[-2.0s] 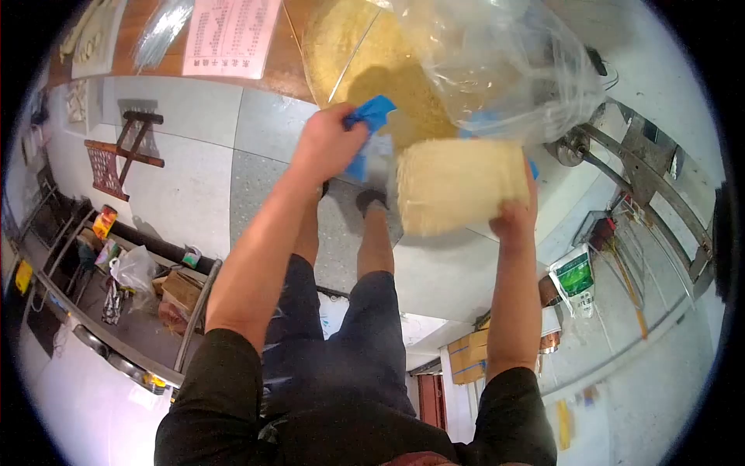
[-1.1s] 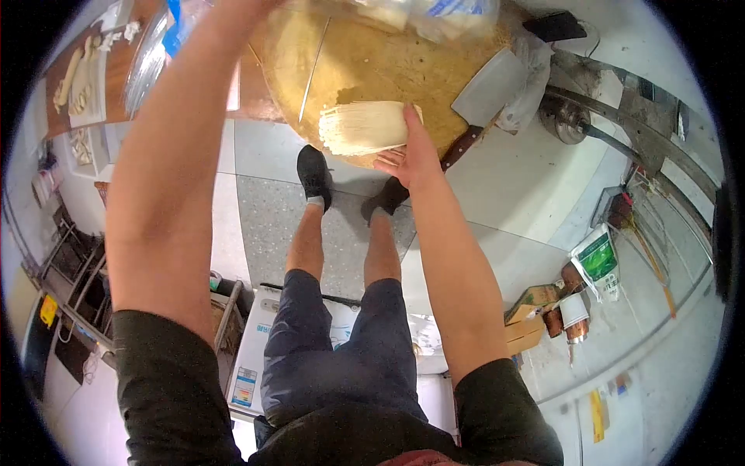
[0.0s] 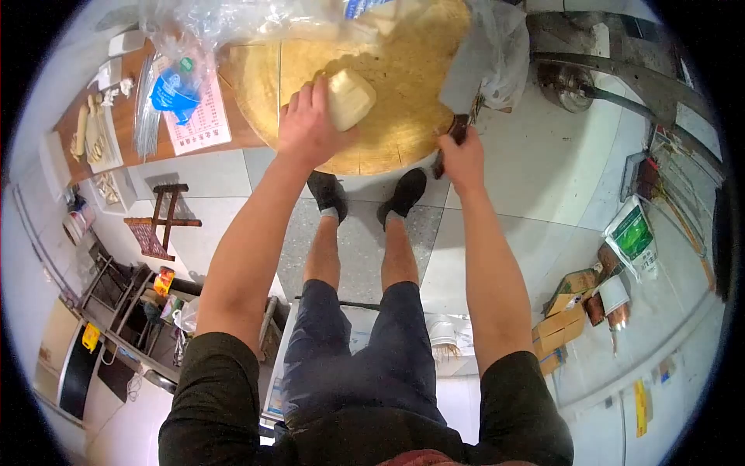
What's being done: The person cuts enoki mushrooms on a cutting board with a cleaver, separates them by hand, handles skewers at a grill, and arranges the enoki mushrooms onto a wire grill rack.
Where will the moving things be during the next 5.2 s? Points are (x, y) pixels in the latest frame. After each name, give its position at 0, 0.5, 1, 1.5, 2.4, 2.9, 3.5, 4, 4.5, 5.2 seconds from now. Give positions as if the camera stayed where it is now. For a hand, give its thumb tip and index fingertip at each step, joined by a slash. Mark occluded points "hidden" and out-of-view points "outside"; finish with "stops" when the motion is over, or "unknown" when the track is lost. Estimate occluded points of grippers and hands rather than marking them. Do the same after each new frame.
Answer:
enoki mushroom bunch: (338, 103) (337, 104) (336, 104) (338, 102) (339, 103) (339, 104) (336, 117) (337, 127) (335, 143) (342, 173)
cleaver with wooden handle: (463, 84) (391, 118) (362, 119) (354, 107) (350, 93) (345, 90) (438, 153) (437, 91) stops
left hand: (353, 131)/(323, 75) (358, 129)/(318, 83) (354, 130)/(319, 84) (357, 126)/(321, 83) (357, 122)/(326, 81) (353, 125)/(321, 79) (344, 118)/(316, 81) (340, 129)/(329, 95) (334, 156)/(324, 118) (333, 175)/(330, 141)
right hand: (443, 136)/(459, 129) (426, 185)/(435, 160) (413, 186)/(415, 163) (411, 177)/(412, 154) (402, 157)/(402, 136) (392, 141)/(393, 125) (456, 208)/(461, 200) (422, 142)/(440, 137) (330, 173)/(348, 117) (343, 184)/(353, 141)

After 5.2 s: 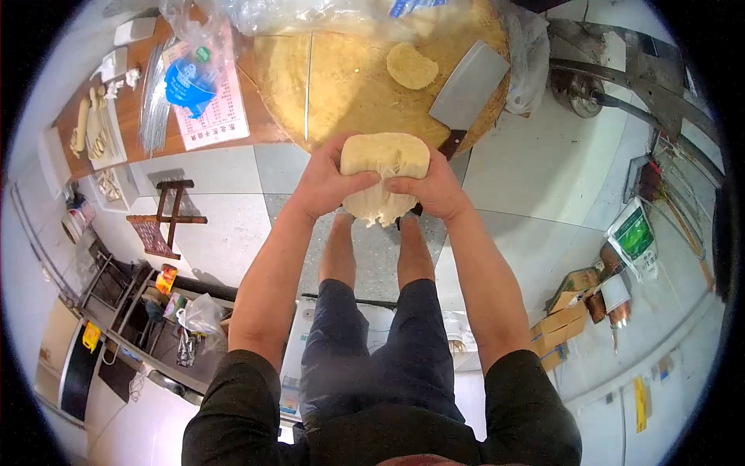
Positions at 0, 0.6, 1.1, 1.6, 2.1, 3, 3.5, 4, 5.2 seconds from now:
enoki mushroom bunch: (383, 175) (390, 174) (393, 179) (391, 175) (394, 177) (389, 177) (398, 183) (423, 191) (412, 201)
left hand: (376, 177)/(369, 141) (385, 175)/(379, 141) (381, 177)/(382, 142) (384, 175)/(380, 139) (384, 168)/(385, 137) (380, 177)/(379, 138) (382, 173)/(384, 142) (384, 180)/(383, 147) (381, 188)/(383, 151)
right hand: (386, 186)/(392, 142) (392, 188)/(401, 144) (394, 190)/(407, 147) (395, 185)/(403, 145) (396, 175)/(411, 147) (397, 185)/(405, 146) (402, 178)/(413, 149) (416, 186)/(404, 160) (410, 188)/(389, 170)

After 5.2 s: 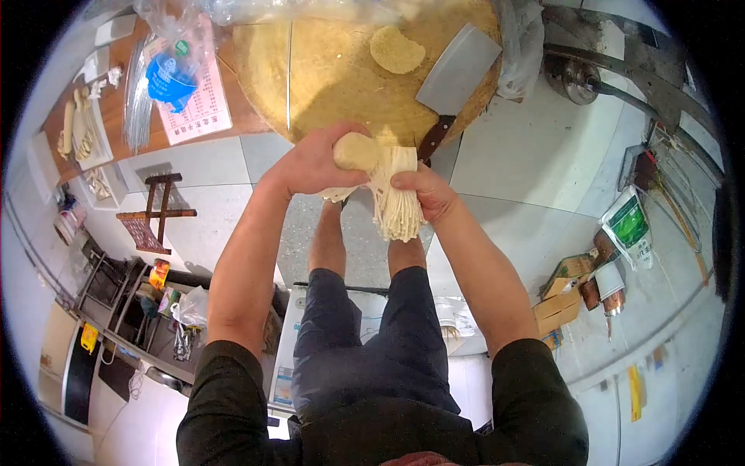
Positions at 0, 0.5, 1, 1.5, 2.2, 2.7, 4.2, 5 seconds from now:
enoki mushroom bunch: (397, 191) (391, 194) (396, 194) (396, 194) (404, 196) (436, 175) (445, 293) (625, 371)
half bunch of enoki mushrooms: (350, 163) (351, 161) (352, 167) (346, 159) (368, 164) (348, 172) (335, 121) (335, 121)
left hand: (364, 179)/(366, 139) (359, 185)/(364, 137) (359, 188)/(368, 140) (368, 187)/(380, 145) (389, 192)/(400, 148) (367, 178)/(368, 138) (412, 341)/(419, 323) (628, 417)/(631, 394)
right hand: (395, 178)/(373, 158) (392, 182)/(365, 166) (397, 178)/(368, 168) (398, 174)/(369, 171) (402, 180)/(383, 170) (458, 165)/(421, 138) (467, 403)/(470, 312) (650, 409)/(648, 409)

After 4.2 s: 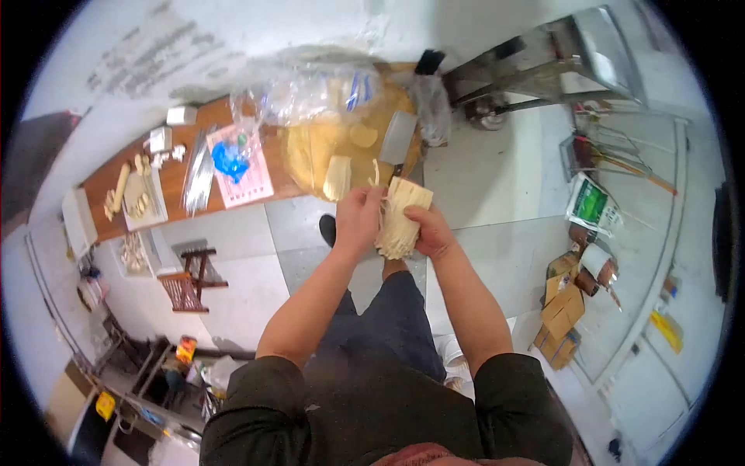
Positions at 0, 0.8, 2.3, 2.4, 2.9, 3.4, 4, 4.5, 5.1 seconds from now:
enoki mushroom bunch: (403, 218) (578, 252) (622, 69) (621, 68) (621, 68) (621, 68) hidden hidden hidden
left hand: (376, 188)/(381, 196) (607, 277)/(595, 261) (647, 65)/(645, 50) (650, 56)/(647, 43) unknown
right hand: (406, 212)/(395, 187) (626, 261)/(613, 253) unknown

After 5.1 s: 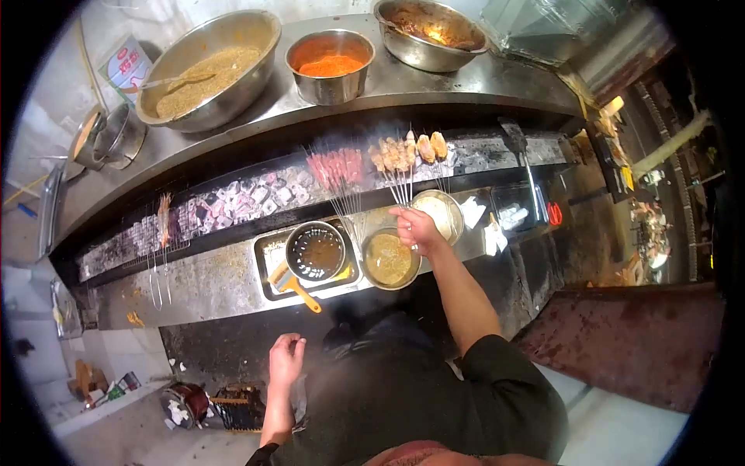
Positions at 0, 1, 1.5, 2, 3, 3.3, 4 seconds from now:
left hand: (302, 342)/(298, 339) (336, 332)/(328, 330) (336, 329)/(328, 327) (365, 311)/(355, 310) (369, 224)/(339, 217) (355, 228)/(338, 221) (360, 224)/(366, 217)
right hand: (402, 211)/(391, 213) (444, 211)/(465, 194) (453, 199)/(453, 200) (453, 196)/(441, 202) (453, 197)/(443, 205) (454, 197)/(444, 203) (496, 220)/(487, 224)

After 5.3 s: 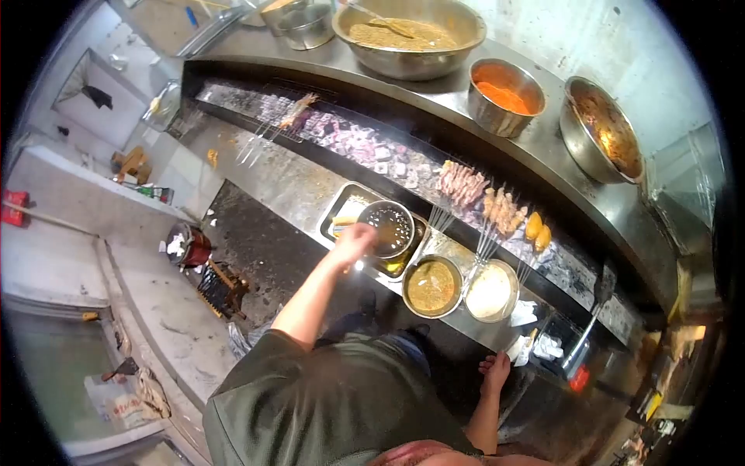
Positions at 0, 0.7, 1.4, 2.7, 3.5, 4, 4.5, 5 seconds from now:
left hand: (371, 233)/(373, 235) (265, 152)/(264, 149) (271, 148)/(276, 151) (241, 293)/(240, 292) (186, 281)/(190, 285) (145, 203)/(149, 205) (124, 149)/(127, 150) (133, 151)/(134, 155)
right hand: (503, 351)/(496, 351) (411, 341)/(414, 339) (388, 348)/(396, 337) (369, 334)/(371, 337) (210, 226)/(215, 228) (171, 176)/(174, 177) (143, 133)/(147, 130) (143, 113)/(147, 112)

